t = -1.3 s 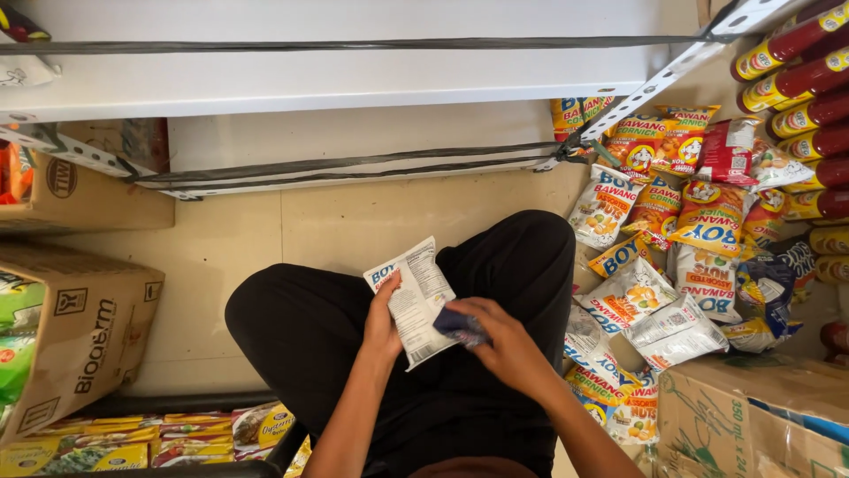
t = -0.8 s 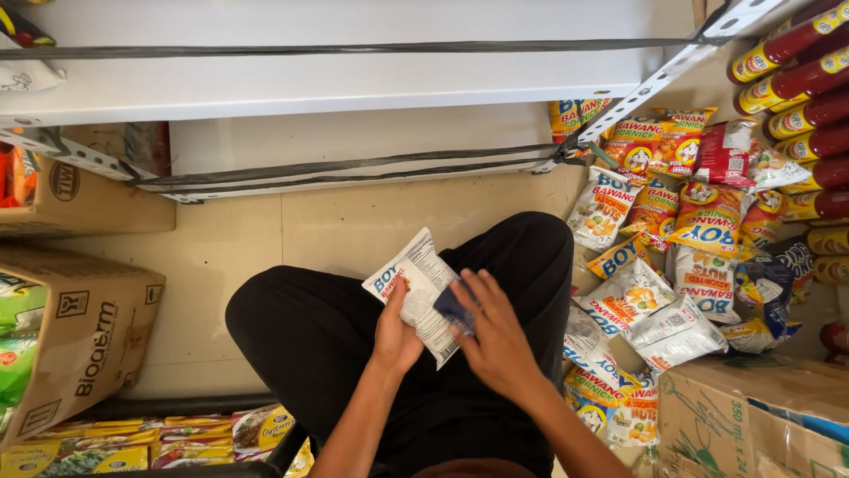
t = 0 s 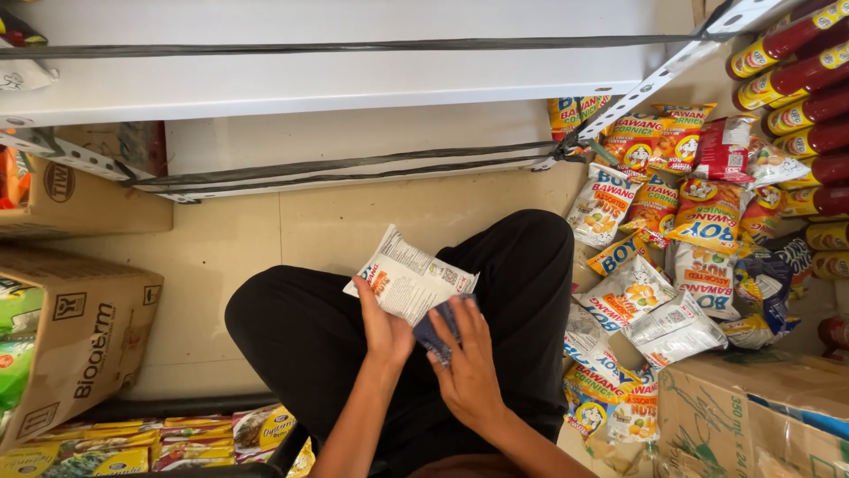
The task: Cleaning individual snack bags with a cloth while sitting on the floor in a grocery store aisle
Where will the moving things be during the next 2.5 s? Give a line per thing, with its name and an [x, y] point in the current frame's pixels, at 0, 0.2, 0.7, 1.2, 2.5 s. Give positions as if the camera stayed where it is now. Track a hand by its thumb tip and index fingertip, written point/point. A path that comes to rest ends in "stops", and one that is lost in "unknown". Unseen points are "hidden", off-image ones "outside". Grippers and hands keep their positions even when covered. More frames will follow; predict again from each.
white Boy Bawang snack bag: [410, 280] [411, 287] [406, 292] [407, 291] [418, 297]
dark blue cloth: [440, 327] [458, 314] [464, 317] [472, 309] [494, 258]
left hand: [354, 283]/[394, 260] [404, 299]/[410, 275] [398, 305]/[398, 274] [399, 307]/[399, 275] [416, 316]/[408, 276]
right hand: [431, 351]/[432, 312] [445, 338]/[459, 295] [469, 322]/[480, 293] [465, 308]/[475, 283] [479, 266]/[498, 243]

